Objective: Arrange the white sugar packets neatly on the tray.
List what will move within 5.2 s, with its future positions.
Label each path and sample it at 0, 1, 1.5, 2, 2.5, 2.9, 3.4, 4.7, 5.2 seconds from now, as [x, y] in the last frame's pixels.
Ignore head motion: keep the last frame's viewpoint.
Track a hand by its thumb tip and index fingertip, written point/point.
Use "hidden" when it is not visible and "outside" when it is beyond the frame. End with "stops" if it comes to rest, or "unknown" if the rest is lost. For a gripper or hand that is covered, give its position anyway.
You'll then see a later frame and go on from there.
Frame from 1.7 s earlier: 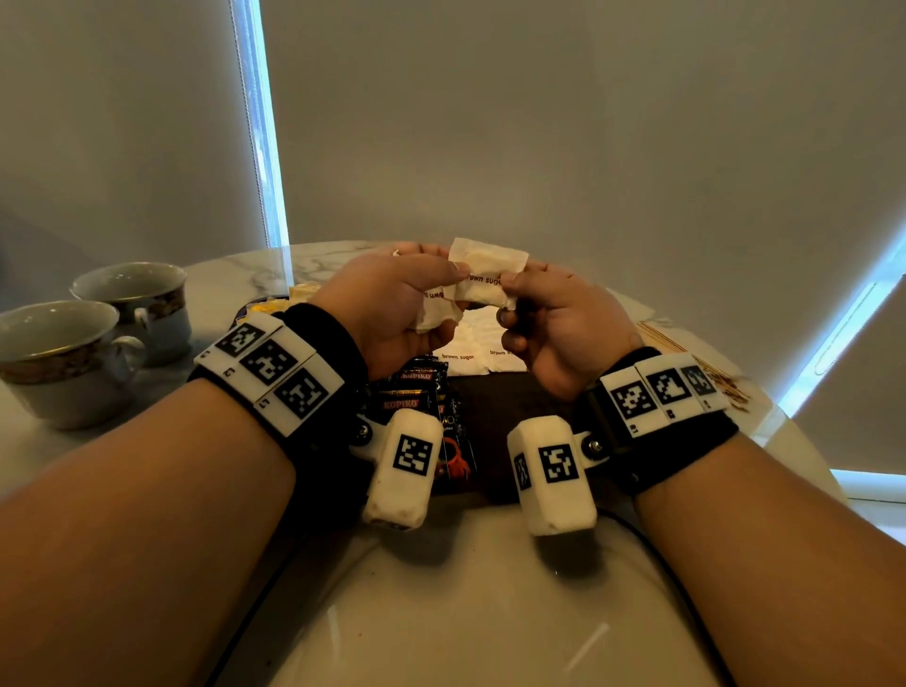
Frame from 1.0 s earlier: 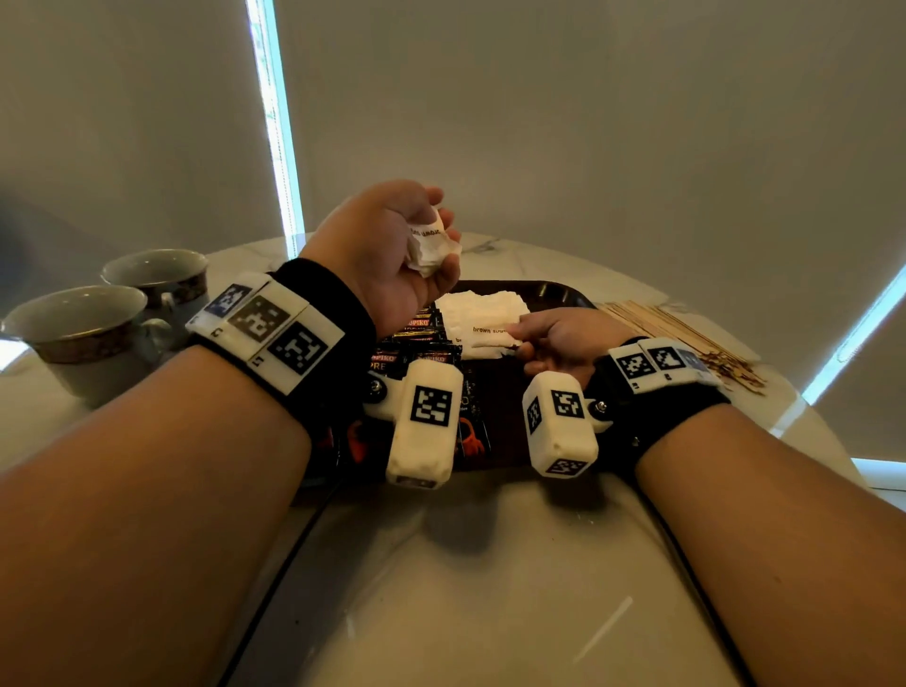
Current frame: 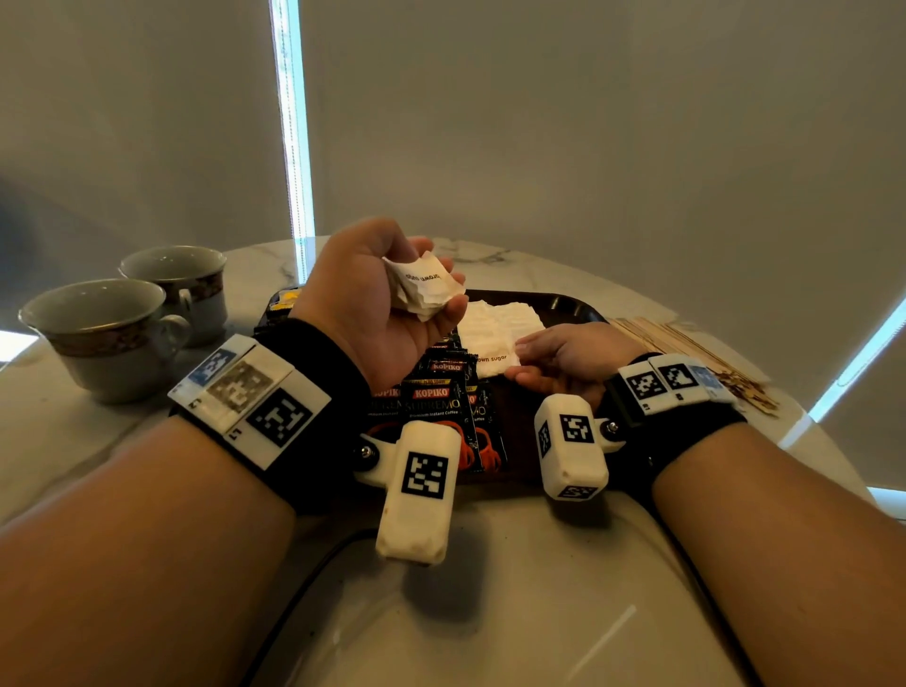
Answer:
white sugar packet: [428, 276] [460, 268] [493, 270] [511, 290] [564, 256] [552, 337] [542, 351] [540, 361] [541, 368]
white sugar packet: hidden hidden hidden hidden [438, 292] [433, 289] [433, 286] [460, 277] [488, 268]
bunch of white sugar packets: [423, 289] [441, 308] [446, 315] [454, 320] [436, 299] [431, 296] [432, 295] [430, 305] [437, 303]
left hand: [416, 258]/[445, 244] [446, 261]/[455, 245] [470, 277]/[466, 265] [491, 277]/[487, 274] [436, 265]/[452, 239] [433, 266]/[446, 241] [432, 263]/[445, 240] [444, 280]/[451, 245] [472, 259]/[462, 246]
right hand: [519, 353]/[513, 351] [536, 280]/[523, 313] [509, 280]/[510, 279] [514, 262]/[505, 258] [566, 262]/[555, 254] [565, 330]/[556, 332] [557, 348]/[558, 357] [556, 352]/[553, 354] [576, 215]/[544, 257]

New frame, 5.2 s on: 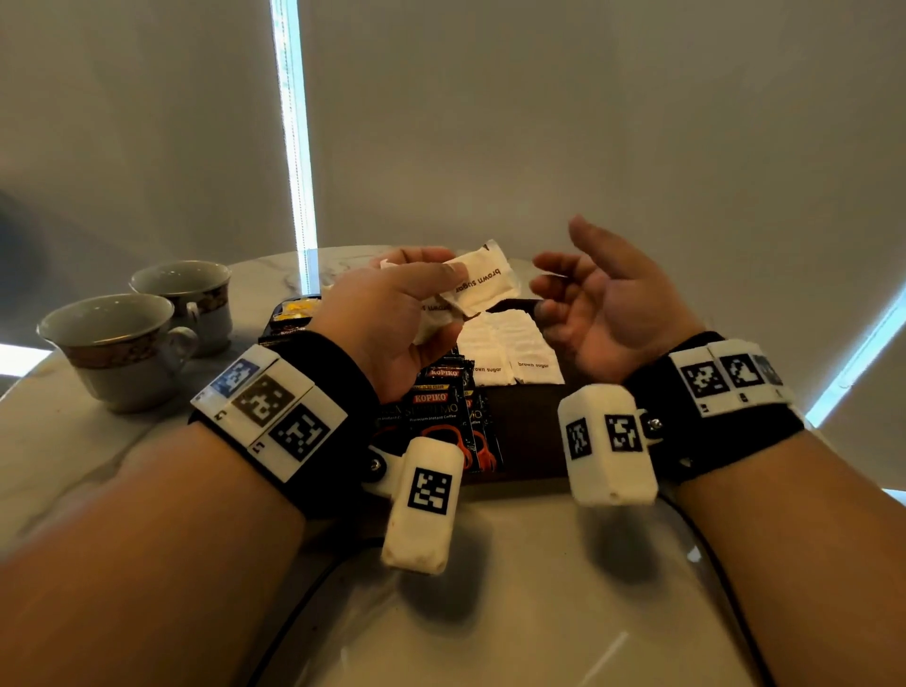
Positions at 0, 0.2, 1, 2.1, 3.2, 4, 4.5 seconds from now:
white sugar packet: [481, 278] [486, 284] [500, 302] [504, 357] [497, 372] [500, 386] [500, 386]
white sugar packet: hidden hidden hidden hidden hidden [434, 303] [457, 295]
left hand: [466, 269]/[456, 257] [471, 278]/[462, 263] [481, 282]/[475, 279] [446, 248]/[447, 258] [446, 253]/[447, 264] [423, 295]/[459, 259] [460, 273]/[457, 248]
right hand: [564, 225]/[536, 266] [500, 287]/[496, 286] [497, 262]/[489, 265] [527, 349]/[519, 349] [513, 351]/[512, 362] [524, 319]/[515, 340] [490, 286]/[473, 297]

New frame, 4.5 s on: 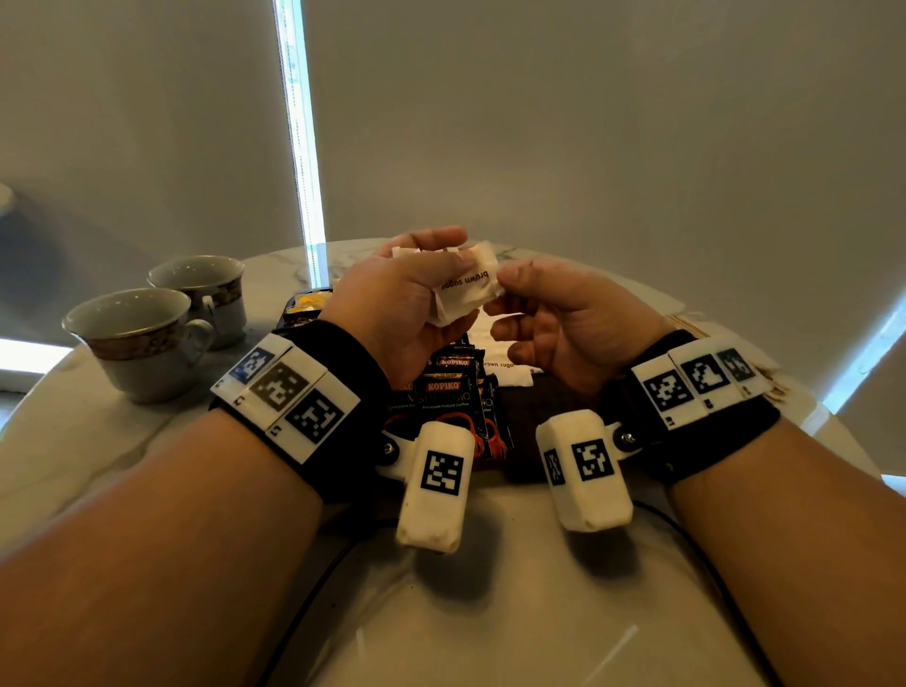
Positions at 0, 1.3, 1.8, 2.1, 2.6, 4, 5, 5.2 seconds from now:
white sugar packet: [466, 282] [504, 290] [503, 292] [500, 294] [582, 282] [552, 363] [550, 371] [550, 371]
bunch of white sugar packets: [442, 305] [451, 310] [452, 317] [450, 322] [440, 306] [436, 307] [451, 259] [448, 264]
left hand: [468, 260]/[465, 235] [484, 280]/[478, 270] [489, 269]/[482, 269] [489, 273]/[491, 269] [468, 246]/[464, 253] [447, 268]/[470, 250] [473, 257]/[470, 239] [479, 257]/[472, 247]
right hand: [498, 272]/[481, 284] [519, 266]/[517, 258] [502, 270]/[501, 263] [507, 280]/[507, 279] [589, 275]/[576, 283] [566, 344]/[556, 333] [515, 262]/[505, 283] [488, 294]/[484, 295]

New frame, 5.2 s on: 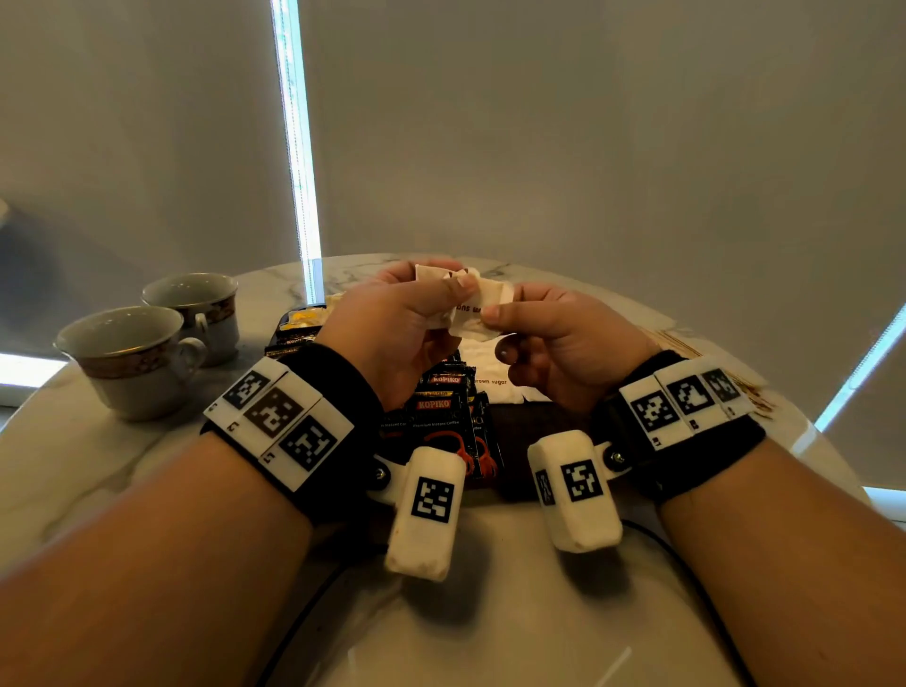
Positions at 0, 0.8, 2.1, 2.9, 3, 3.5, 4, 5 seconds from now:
white sugar packet: [481, 306] [494, 310] [509, 380] [499, 394] [502, 401] stops
white sugar packet: hidden hidden [435, 308] [436, 311] [436, 310] [438, 308] [467, 293] [500, 312]
bunch of white sugar packets: [439, 286] [449, 332] hidden hidden hidden hidden hidden hidden
left hand: [469, 279]/[462, 270] [486, 290]/[478, 289] [449, 273]/[453, 272] [449, 277]/[455, 274] [445, 280]/[457, 273] [437, 300]/[461, 274] [462, 281]/[462, 260] [470, 296]/[476, 289]
right hand: [478, 315]/[475, 315] [497, 300]/[489, 284] [525, 364]/[506, 366] [523, 372]/[500, 365] [522, 366]/[502, 358] [516, 354]/[507, 371] [506, 293]/[489, 304] [503, 295]/[483, 294]

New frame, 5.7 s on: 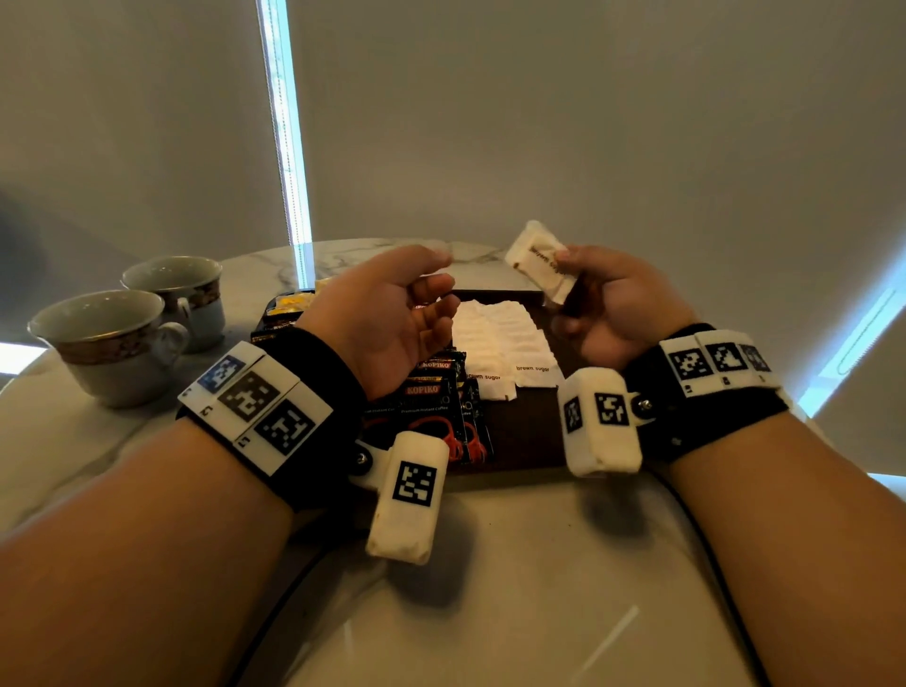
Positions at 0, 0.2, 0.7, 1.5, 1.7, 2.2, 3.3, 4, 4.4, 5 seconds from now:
white sugar packet: [542, 262] [564, 315] [541, 370] [543, 377] stops
left hand: [450, 257]/[446, 261] [445, 256]/[444, 259] [442, 257]/[449, 261] [442, 258]/[444, 261] [441, 257]/[443, 260] [441, 257]/[443, 260] [434, 257]/[437, 260] [436, 257]/[438, 260] [426, 253]/[433, 257] [427, 253]/[435, 254]
right hand: [555, 262]/[540, 263] [578, 311]/[568, 318] [550, 359]/[540, 360] [553, 362]/[539, 363] [548, 355]/[543, 360] [534, 324]/[524, 358] [572, 278]/[551, 330] [563, 266]/[537, 321] [590, 259]/[547, 307] [670, 377]/[666, 387]

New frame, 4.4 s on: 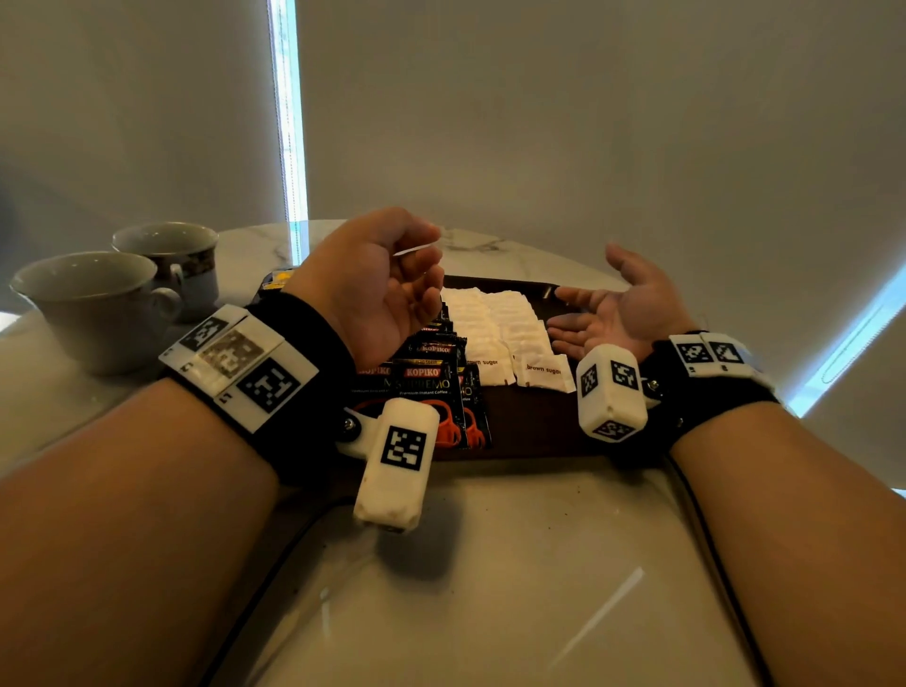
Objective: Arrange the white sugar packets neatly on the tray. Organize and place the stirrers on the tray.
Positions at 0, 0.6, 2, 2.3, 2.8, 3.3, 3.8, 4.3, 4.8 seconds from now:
bundle of wooden stirrers: hidden [663, 334] [652, 329] [656, 322] [682, 286] [546, 229] [424, 250] [413, 217] [370, 215]
left hand: [434, 232]/[441, 237] [436, 232]/[443, 234] [424, 225]/[440, 235] [424, 224]/[443, 236] [424, 220]/[443, 231] [442, 194]/[443, 223] [447, 193]/[475, 237] [469, 211]/[459, 225] [418, 166]/[409, 212]
right hand: [597, 251]/[550, 298] [670, 373]/[665, 383] [608, 341]/[678, 326] [626, 327]/[682, 325] [657, 306]/[680, 311] [513, 231]/[511, 237] [406, 265]/[406, 287] [406, 321]/[427, 323] [409, 282]/[391, 313]

